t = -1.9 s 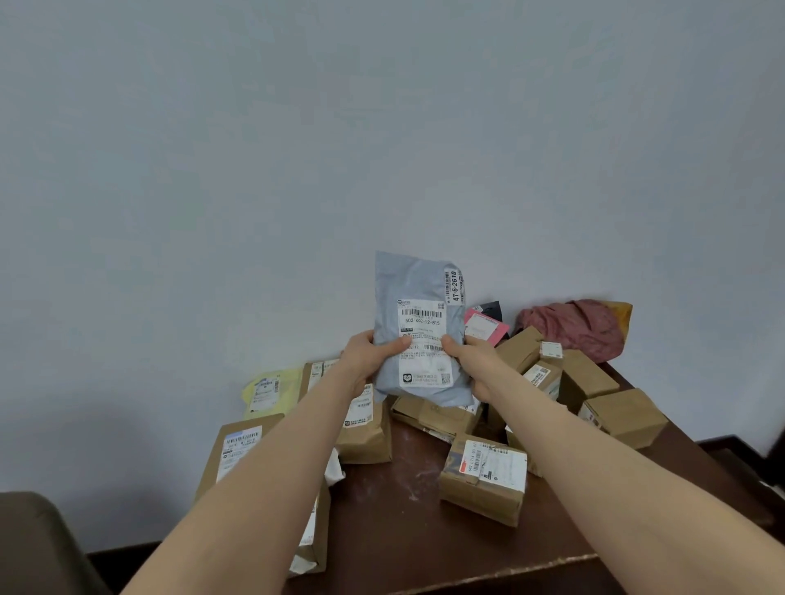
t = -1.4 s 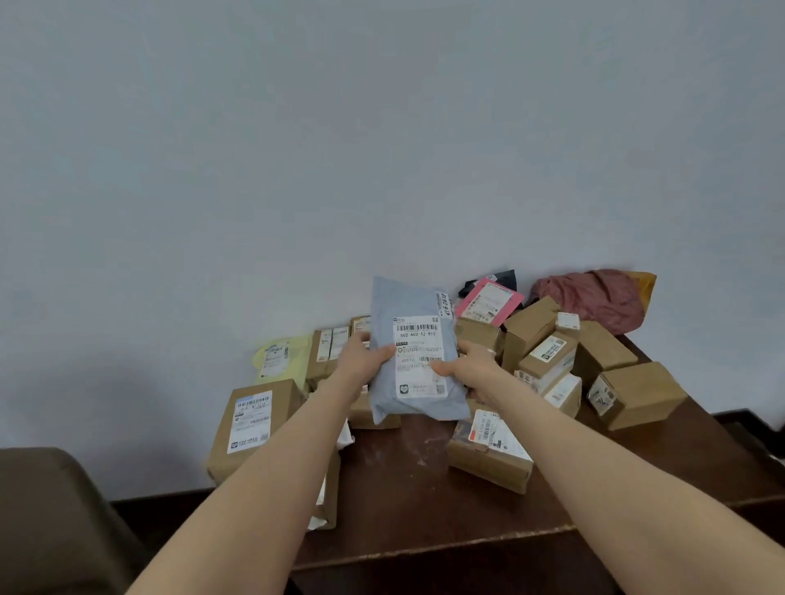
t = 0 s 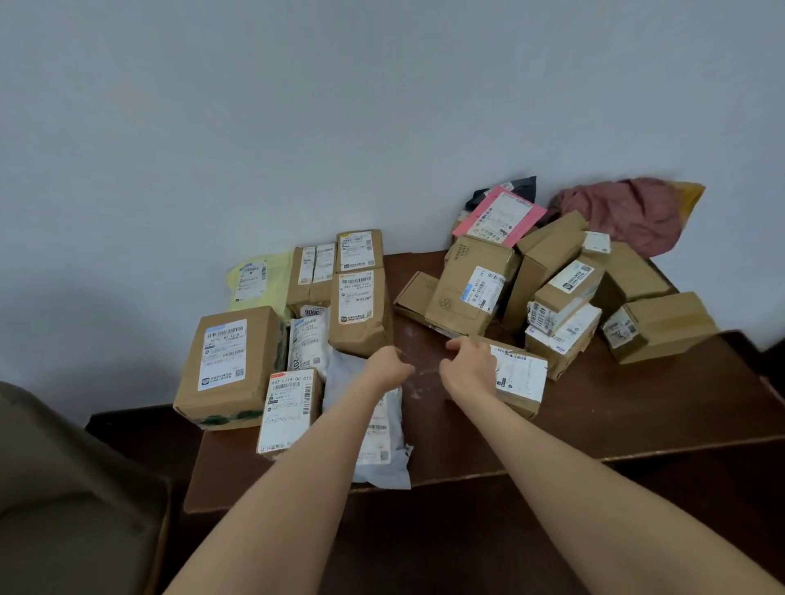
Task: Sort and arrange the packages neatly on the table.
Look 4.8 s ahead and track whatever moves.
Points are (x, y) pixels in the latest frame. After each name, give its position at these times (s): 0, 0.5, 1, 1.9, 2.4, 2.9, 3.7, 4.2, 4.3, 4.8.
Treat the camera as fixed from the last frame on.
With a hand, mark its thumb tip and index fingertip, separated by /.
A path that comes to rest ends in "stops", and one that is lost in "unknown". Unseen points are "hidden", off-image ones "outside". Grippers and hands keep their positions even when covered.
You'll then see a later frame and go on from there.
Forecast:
small taped box with red-cornered label: (508, 375) (491, 384) (471, 369) (463, 252) (401, 196) (412, 173) (415, 228) (411, 249) stops
left hand: (410, 369)/(404, 362) (475, 378)/(452, 367) (452, 366)/(448, 365) (433, 242)/(422, 232) (375, 174)/(384, 186) (381, 151)/(393, 163) (403, 203)/(398, 215) (399, 232)/(395, 240) (395, 231)/(389, 232) (396, 246)/(388, 231)
right hand: (449, 358)/(451, 340) (508, 382)/(539, 361) (484, 378)/(504, 366) (482, 252)/(491, 248) (444, 217)/(433, 208) (430, 164)/(438, 170) (431, 213)/(438, 231) (425, 242)/(427, 244) (424, 241)/(425, 244) (433, 245)/(437, 242)

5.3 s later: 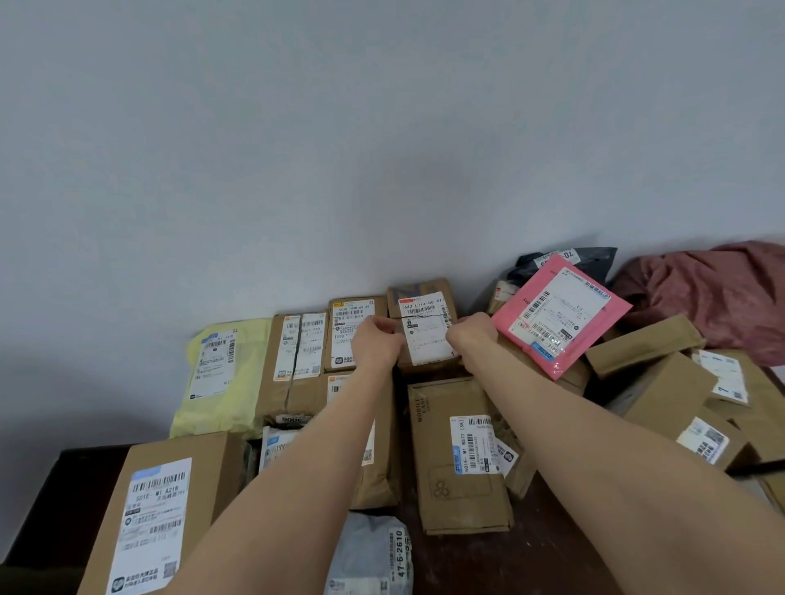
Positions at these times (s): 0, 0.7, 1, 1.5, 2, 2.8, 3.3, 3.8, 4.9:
small narrow box with wraparound label: (709, 440) (709, 440) (709, 440) (709, 440) (709, 440) (709, 440) (678, 464) (697, 461) outside
left hand: (398, 335)/(392, 322) (410, 331)/(396, 322) (421, 338)/(404, 334) (415, 337)/(412, 348) (518, 323)/(503, 326) (629, 367)/(596, 366) (685, 551)/(621, 486) (703, 519)/(653, 482) outside/(756, 496)
right hand: (455, 334)/(460, 327) (458, 333)/(460, 329) (453, 337)/(462, 327) (441, 339)/(438, 335) (539, 306)/(526, 290) (762, 400)/(741, 401) (712, 506)/(708, 483) (731, 440)/(711, 461) outside

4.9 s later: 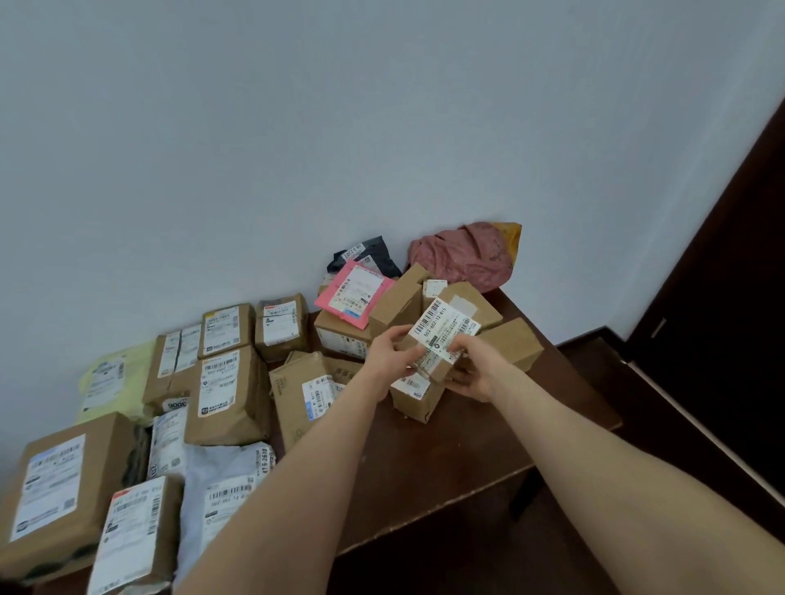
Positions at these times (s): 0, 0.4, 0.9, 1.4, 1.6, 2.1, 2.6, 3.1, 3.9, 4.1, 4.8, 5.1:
small narrow box with wraparound label: (438, 337) (415, 376) (336, 388) (310, 379) (312, 388) (319, 407) (306, 361) (291, 363) stops
flat box with blue-marked label: (307, 395) (307, 395) (316, 419) (318, 431) (324, 442) (337, 473) (335, 462) (335, 462) (331, 458) (335, 464) (306, 368) (312, 288)
left hand: (424, 348)/(417, 327) (378, 355)/(373, 361) (300, 382)/(288, 371) (300, 338)/(299, 358) (299, 350)/(292, 371) (291, 378)/(285, 382) (287, 367)/(290, 359) (284, 373)/(285, 370) (312, 406)/(294, 394) (308, 417)/(280, 408) (275, 363)/(246, 372) (274, 311)/(258, 322)
right hand: (449, 354)/(445, 346) (419, 367)/(428, 367) (332, 375)/(346, 376) (314, 359)/(319, 361) (316, 366)/(321, 369) (318, 382)/(327, 383) (313, 360)/(321, 364) (316, 354)/(313, 355) (320, 397)/(336, 395) (332, 436)/(356, 422) (322, 373)/(323, 363) (322, 310)/(322, 305)

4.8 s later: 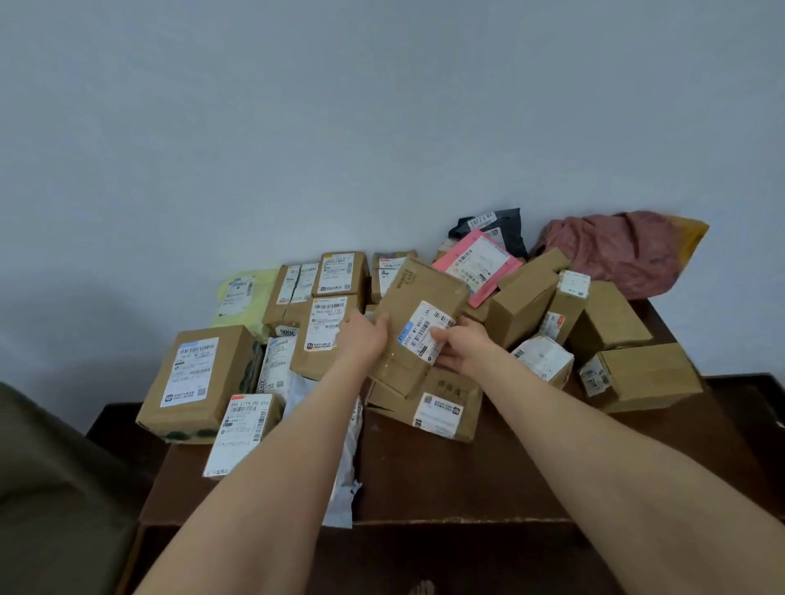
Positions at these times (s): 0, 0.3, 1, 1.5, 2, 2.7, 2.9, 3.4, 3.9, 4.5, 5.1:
flat box with blue-marked label: (415, 326) (446, 244) (494, 236) (488, 243) (483, 245) (460, 295) (433, 353) (427, 458) stops
thin flat box with red-marked label: (429, 402) (429, 402) (429, 402) (429, 402) (429, 402) (429, 402) (429, 402) (429, 402) (429, 402) (418, 363) (401, 271)
left hand: (384, 312)/(354, 312) (399, 260)/(378, 267) (412, 251)/(426, 218) (412, 244)/(396, 179) (412, 227)/(407, 248) (398, 266)/(384, 262) (374, 328)/(363, 334) (382, 421)/(365, 414) (381, 422)/(376, 425) (389, 366)/(371, 366) (422, 262)/(407, 264)
right hand: (428, 335)/(430, 324) (448, 271)/(446, 264) (558, 224)/(538, 232) (546, 259)/(538, 233) (528, 224)/(530, 236) (511, 266)/(512, 278) (480, 322)/(499, 340) (486, 446)/(488, 450) (471, 425)/(472, 424) (452, 376)/(470, 380) (435, 317)/(421, 314)

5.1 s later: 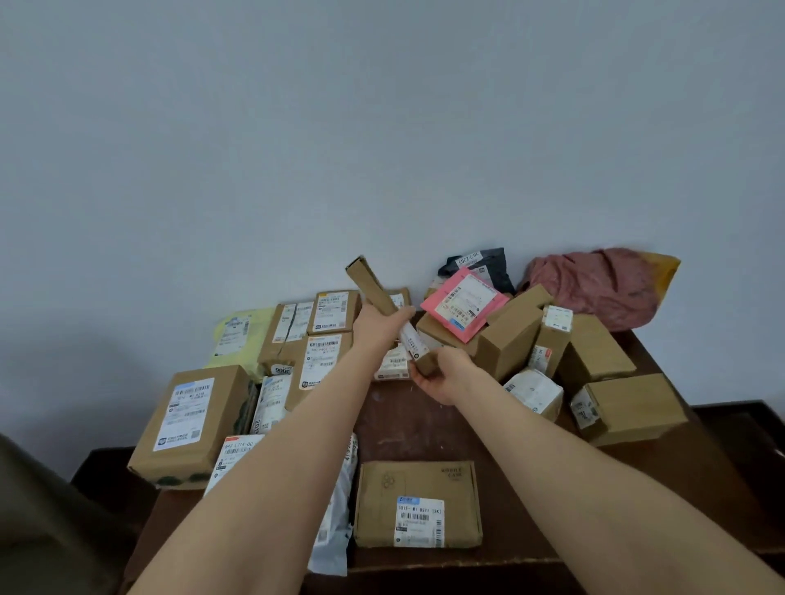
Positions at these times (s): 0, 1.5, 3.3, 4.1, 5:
flat box with blue-marked label: (418, 504) (418, 504) (418, 495) (408, 454) (422, 463)
thin flat box with red-marked label: (392, 315) (420, 282) (414, 398) stops
left hand: (412, 305)/(399, 307) (354, 283)/(358, 277) (373, 454)/(369, 455) (377, 419)/(370, 422) (524, 354)/(475, 300)
right hand: (426, 357)/(413, 354) (474, 301)/(478, 287) (457, 466)/(468, 465) (438, 427)/(442, 424) (555, 352)/(551, 344)

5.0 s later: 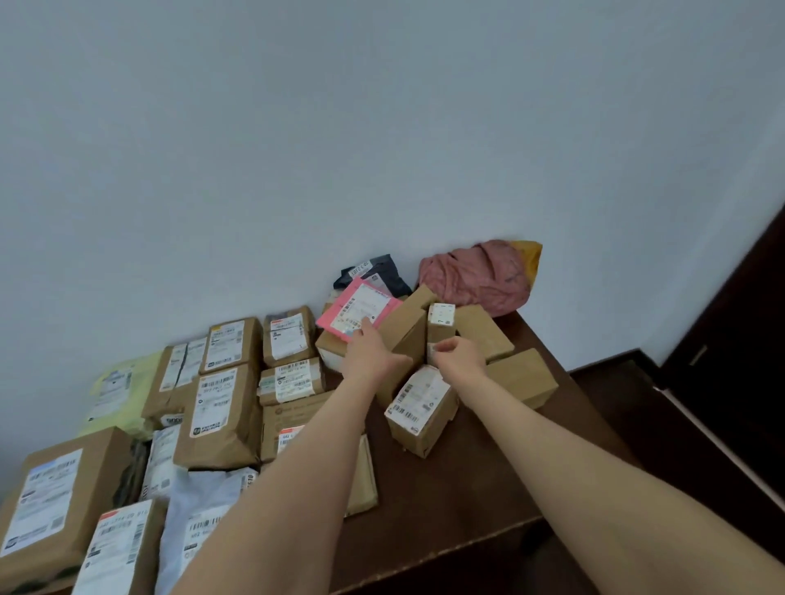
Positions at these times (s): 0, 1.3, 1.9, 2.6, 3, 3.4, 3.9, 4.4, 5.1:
flat box labeled 12V4A-5525: (402, 347) (388, 267) (369, 252) (383, 302) (376, 325) (353, 344) (333, 494) (339, 564) (346, 567)
left hand: (410, 361)/(362, 316) (427, 300)/(413, 276) (331, 258)/(283, 273) (334, 298)/(338, 286) (326, 313)/(335, 302) (305, 328)/(280, 331) (299, 468)/(269, 477) (305, 523)/(286, 537) (309, 533)/(285, 539)
right hand: (436, 354)/(434, 347) (416, 276)/(415, 280) (403, 293)/(398, 279) (414, 260)/(468, 271) (413, 290)/(429, 287) (405, 327)/(420, 314) (383, 479)/(390, 455) (385, 536)/(395, 517) (403, 535)/(410, 534)

